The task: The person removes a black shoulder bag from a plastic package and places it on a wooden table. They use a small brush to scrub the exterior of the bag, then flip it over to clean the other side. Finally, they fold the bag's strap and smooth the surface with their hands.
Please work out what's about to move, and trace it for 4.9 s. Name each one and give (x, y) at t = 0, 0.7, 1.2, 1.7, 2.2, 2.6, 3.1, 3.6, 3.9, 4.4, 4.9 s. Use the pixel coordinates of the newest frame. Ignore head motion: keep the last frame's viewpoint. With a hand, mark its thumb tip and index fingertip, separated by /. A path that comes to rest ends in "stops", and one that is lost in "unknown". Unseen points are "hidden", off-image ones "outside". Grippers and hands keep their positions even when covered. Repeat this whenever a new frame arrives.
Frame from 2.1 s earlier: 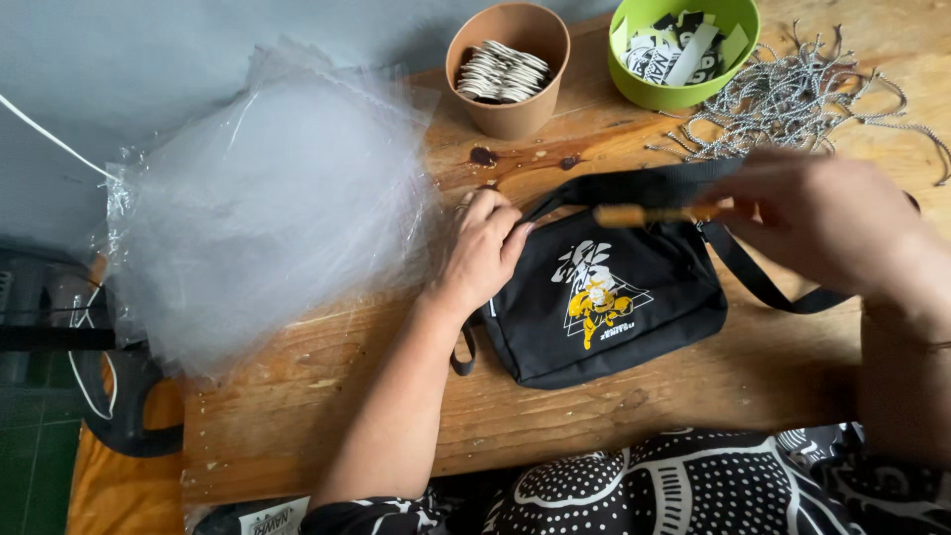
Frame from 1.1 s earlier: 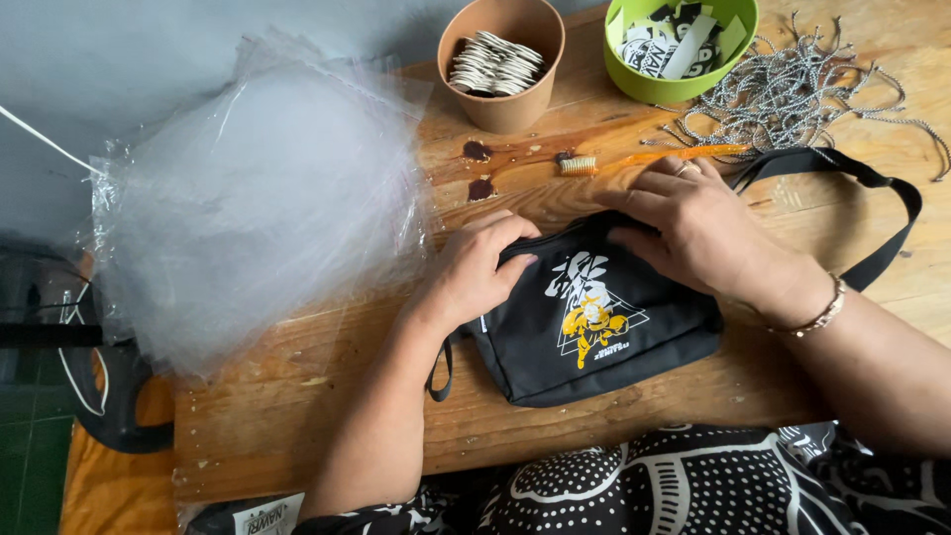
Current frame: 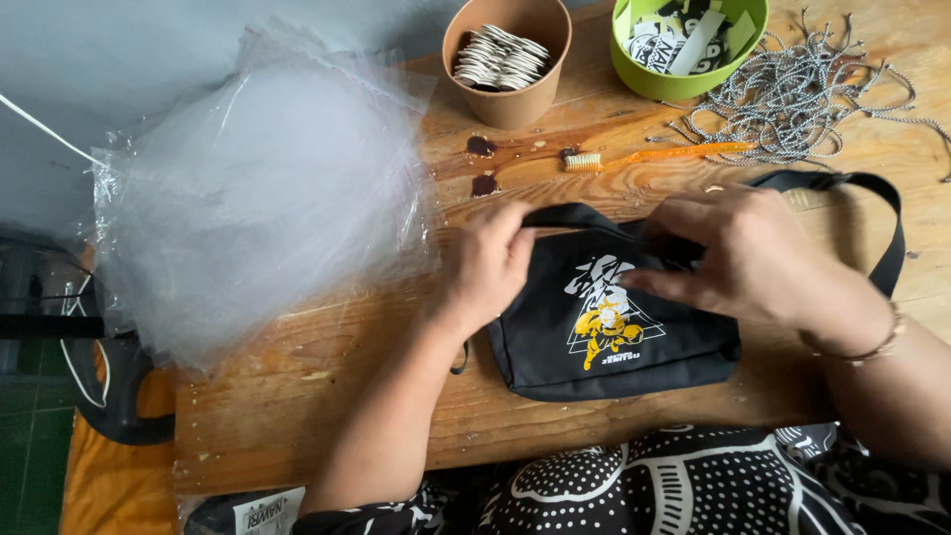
black printed shoulder bag: (612, 315) (614, 304) (622, 322) (627, 334) (627, 330) (628, 325) (635, 325) (628, 336) (626, 337) (633, 333) (633, 326)
left hand: (527, 226)/(534, 215) (550, 243)/(521, 181) (579, 245)/(577, 232) (588, 257)/(591, 239) (464, 185)/(488, 200) (439, 176)/(452, 198) (562, 235)/(526, 220) (594, 273)/(569, 251) (578, 260)/(543, 224) (470, 181)/(486, 211) (455, 177)/(470, 207)
right hand: (633, 275)/(654, 240) (749, 118)/(739, 99) (644, 201)/(635, 153) (574, 316)/(551, 221) (670, 275)/(639, 246) (766, 282)/(735, 266) (792, 182)/(765, 137) (746, 182)/(725, 148) (696, 200)/(683, 190) (754, 147)/(761, 193) (765, 119)/(753, 123)

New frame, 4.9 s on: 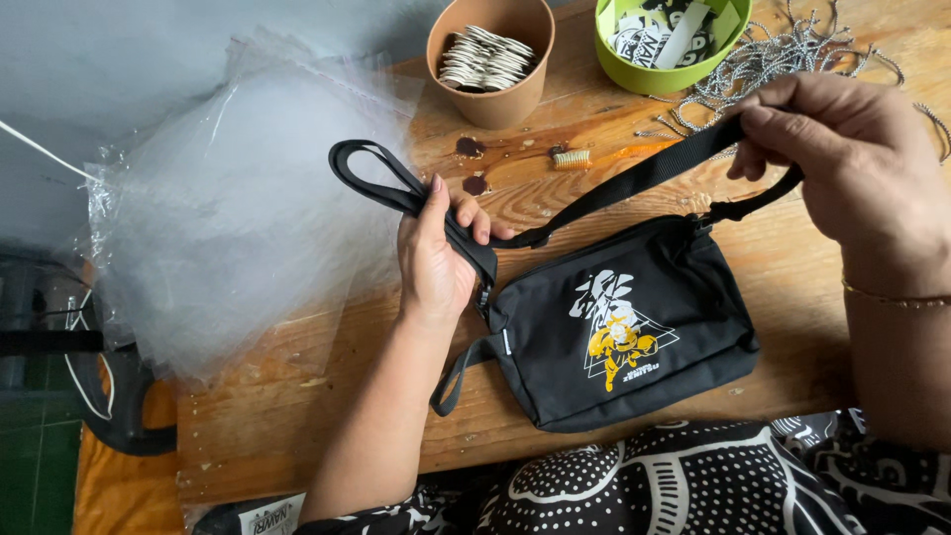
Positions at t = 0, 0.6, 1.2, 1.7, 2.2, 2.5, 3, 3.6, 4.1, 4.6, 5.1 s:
black printed shoulder bag: (623, 324) (626, 325) (627, 325) (639, 334) (647, 337) (643, 337) (641, 337) (642, 338) (639, 337) (639, 325) (637, 320)
left hand: (440, 180)/(457, 210) (581, 266)/(553, 216) (566, 242)/(546, 242) (597, 262)/(582, 239) (561, 228)/(558, 242) (584, 242)/(571, 228) (597, 270)/(574, 241) (600, 264)/(579, 229) (590, 276)/(589, 263) (655, 314)/(613, 307) (624, 307)/(582, 245)
right hand: (747, 112)/(735, 117) (761, 127)/(747, 100) (735, 163)/(709, 138) (675, 202)/(660, 164) (649, 212)/(654, 181) (632, 223)/(637, 195) (602, 249)/(632, 197) (608, 263)/(592, 211) (616, 289)/(595, 206) (635, 229)/(638, 201) (634, 222)/(634, 199)

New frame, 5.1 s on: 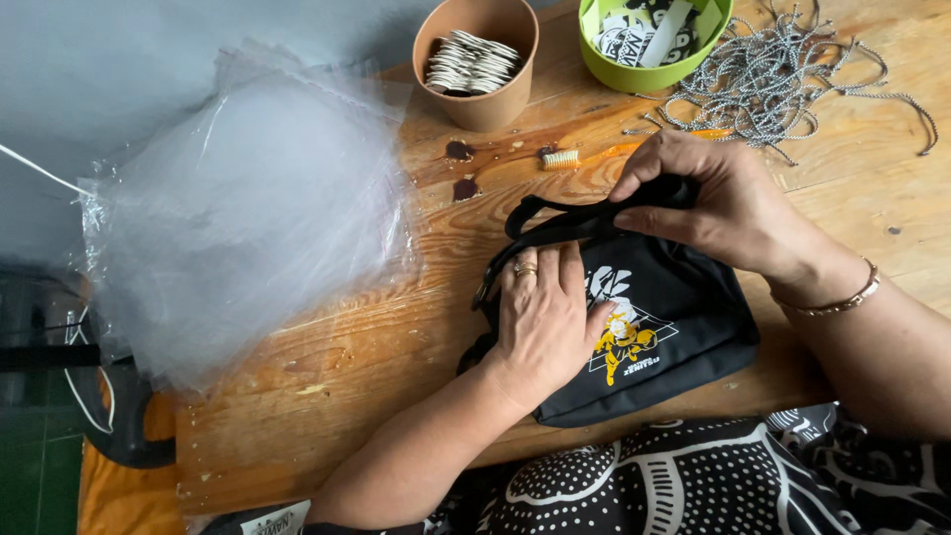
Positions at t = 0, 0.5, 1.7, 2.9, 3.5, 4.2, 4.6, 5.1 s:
black printed shoulder bag: (627, 318) (630, 332) (646, 350) (646, 350) (647, 345) (649, 312) (654, 330) (663, 347)
left hand: (616, 305)/(572, 244) (595, 286)/(586, 296) (641, 329)/(609, 318) (622, 339)/(611, 339) (629, 339)/(626, 312) (629, 309)/(621, 268) (630, 317)/(609, 320) (636, 335)/(622, 334)
right hand: (620, 221)/(619, 198) (625, 216)/(625, 191) (655, 345)/(662, 343) (661, 335)/(642, 298) (705, 277)/(683, 261) (662, 223)/(647, 211) (707, 236)/(691, 227) (667, 357)/(657, 312)

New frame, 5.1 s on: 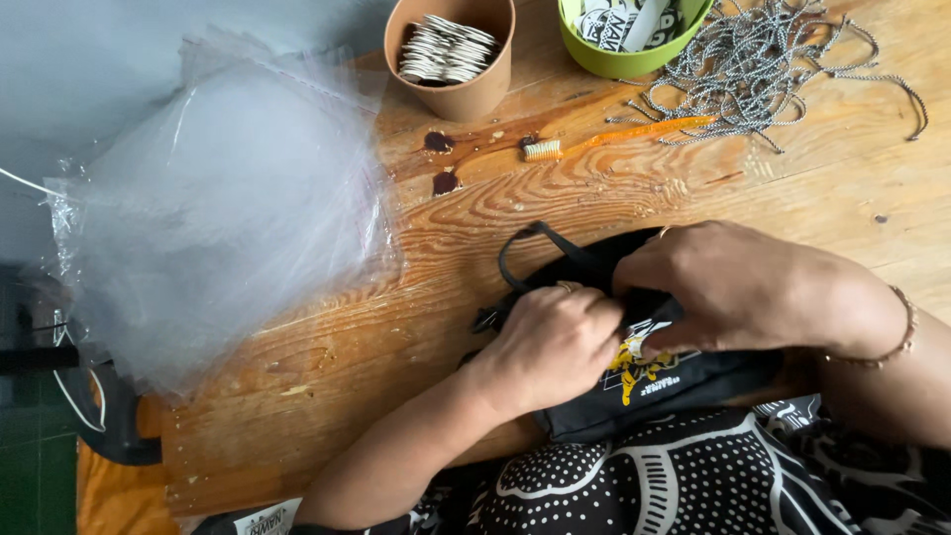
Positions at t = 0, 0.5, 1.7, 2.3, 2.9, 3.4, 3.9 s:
black printed shoulder bag: (646, 343) (640, 340) (630, 345) (626, 335) (594, 269) (583, 231) (586, 255)
left hand: (619, 332)/(605, 331) (533, 250)/(484, 278) (561, 317)/(558, 271) (529, 288)/(535, 246) (486, 212)/(486, 190) (471, 181)/(468, 162) (530, 247)/(508, 177)
right hand: (650, 353)/(641, 308) (631, 329)/(648, 304) (557, 317)/(552, 194) (569, 285)/(578, 278) (531, 239)/(556, 253) (523, 253)/(515, 219) (565, 254)/(545, 207)

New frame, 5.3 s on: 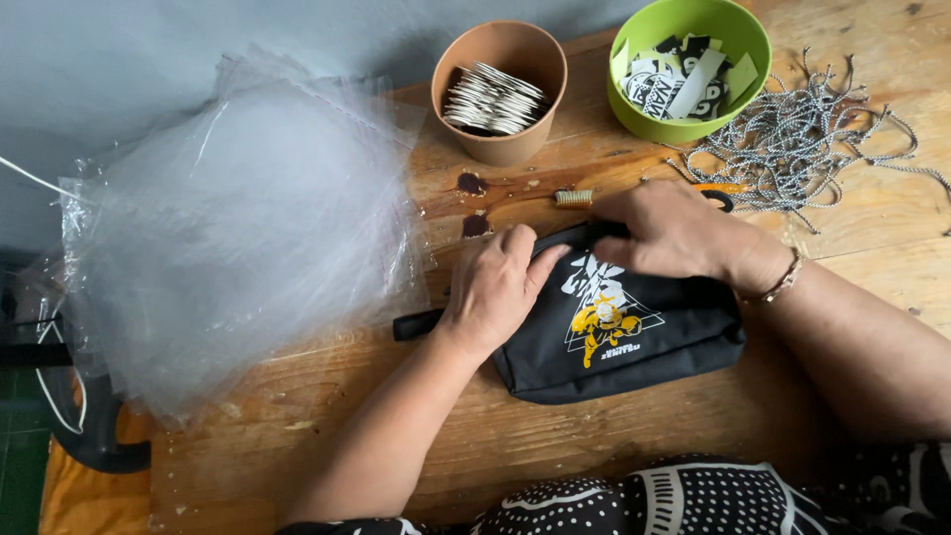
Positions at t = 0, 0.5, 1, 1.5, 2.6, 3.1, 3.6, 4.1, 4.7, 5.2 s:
black printed shoulder bag: (612, 309) (632, 318) (642, 325) (636, 323) (598, 298) (567, 273) (572, 282) (613, 300) (616, 288) (617, 281)
left hand: (563, 250)/(527, 255) (569, 278)/(568, 267) (592, 282)/(585, 268) (579, 281)/(582, 239) (641, 323)/(578, 229) (571, 297)/(545, 226) (567, 288)/(530, 226) (544, 263)/(538, 227) (538, 242)/(521, 235) (542, 277)/(524, 247)
right hand: (595, 247)/(604, 239) (588, 306)/(568, 280) (608, 344)/(582, 313) (572, 296)/(574, 284) (569, 233)/(566, 206) (520, 293)/(539, 204) (553, 291)/(571, 199) (538, 333)/(561, 231) (553, 327)/(561, 252) (558, 315)/(563, 234)

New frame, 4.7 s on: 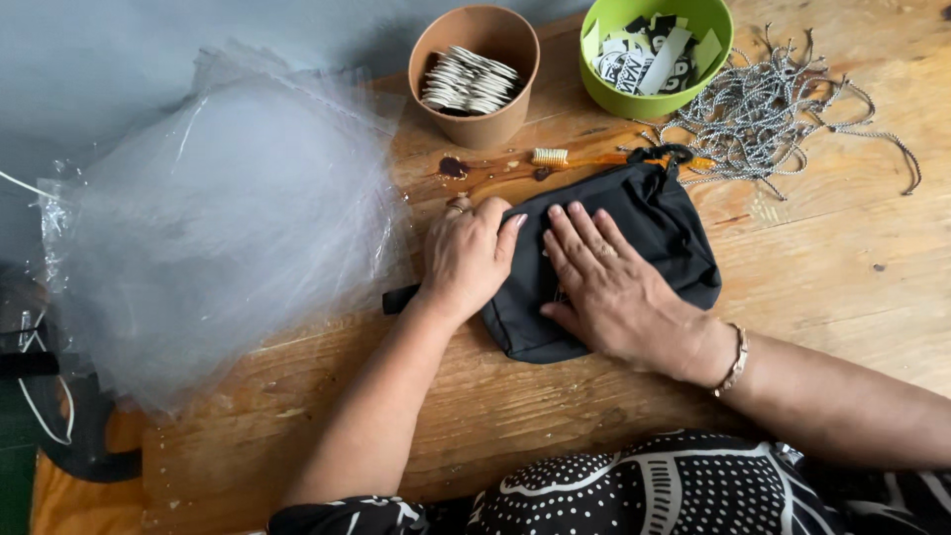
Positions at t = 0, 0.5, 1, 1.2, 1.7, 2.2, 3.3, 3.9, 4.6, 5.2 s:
black printed shoulder bag: (597, 263) (598, 254) (600, 253) (602, 255) (594, 244) (576, 243) (559, 267) (559, 271) (572, 279) (569, 274)
left hand: (521, 222)/(504, 217) (525, 255)/(507, 227) (516, 227)/(494, 202) (519, 226)/(489, 201) (612, 277)/(549, 200) (570, 270)/(560, 208) (544, 300)/(533, 252) (568, 287)/(563, 213) (493, 228)/(464, 217) (460, 207)/(463, 190)
right hand: (539, 304)/(543, 229) (542, 291)/(543, 211) (532, 301)/(563, 201) (532, 298)/(567, 200) (557, 292)/(578, 195) (547, 311)/(575, 224) (579, 261)/(587, 237) (597, 210)/(589, 163) (605, 202)/(613, 190) (604, 199)/(622, 191)

